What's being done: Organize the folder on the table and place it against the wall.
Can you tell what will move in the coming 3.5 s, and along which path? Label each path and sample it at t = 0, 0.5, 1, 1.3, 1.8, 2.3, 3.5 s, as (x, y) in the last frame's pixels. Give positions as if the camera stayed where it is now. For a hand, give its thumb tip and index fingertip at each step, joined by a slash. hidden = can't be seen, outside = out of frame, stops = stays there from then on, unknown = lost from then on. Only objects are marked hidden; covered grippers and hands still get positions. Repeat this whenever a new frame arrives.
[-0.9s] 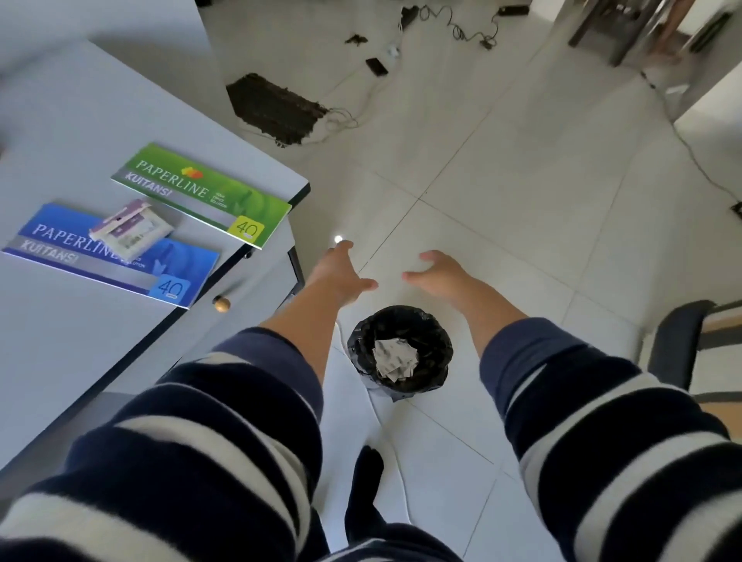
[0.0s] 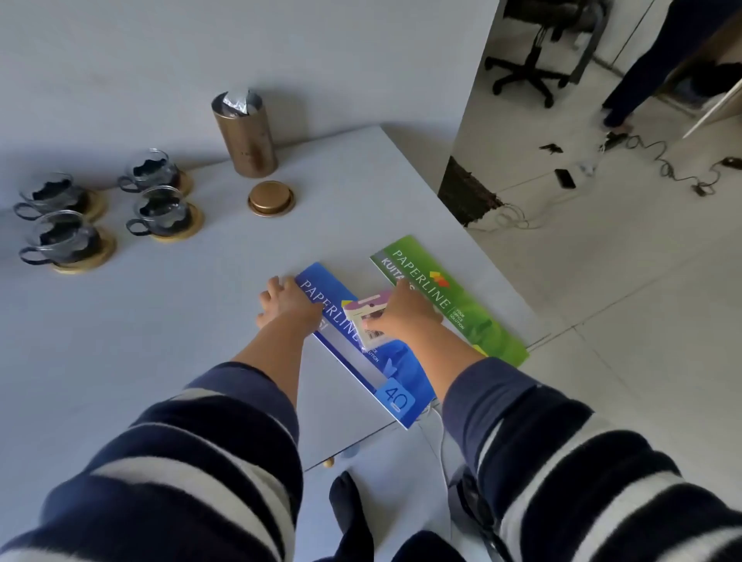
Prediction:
blue Paperline receipt book: (363, 346) (367, 338) (369, 341) (374, 340) (370, 255) (354, 171) hidden
green Paperline receipt book: (450, 306) (450, 306) (439, 315) (439, 312) (417, 205) (384, 167) (366, 179)
small purple and white packet: (369, 319) (405, 266) (410, 273) (406, 265) (392, 144) (367, 123) (336, 128)
left hand: (316, 304)/(289, 279) (320, 304)/(285, 279) (323, 295)/(294, 277) (306, 277)/(304, 277) (317, 188)/(307, 191) (315, 136)/(310, 142) (315, 133)/(323, 124)
right hand: (363, 320)/(404, 286) (402, 272)/(422, 255) (399, 277)/(437, 265) (405, 270)/(421, 245) (396, 150)/(399, 135) (367, 134)/(369, 124) (335, 127)/(352, 129)

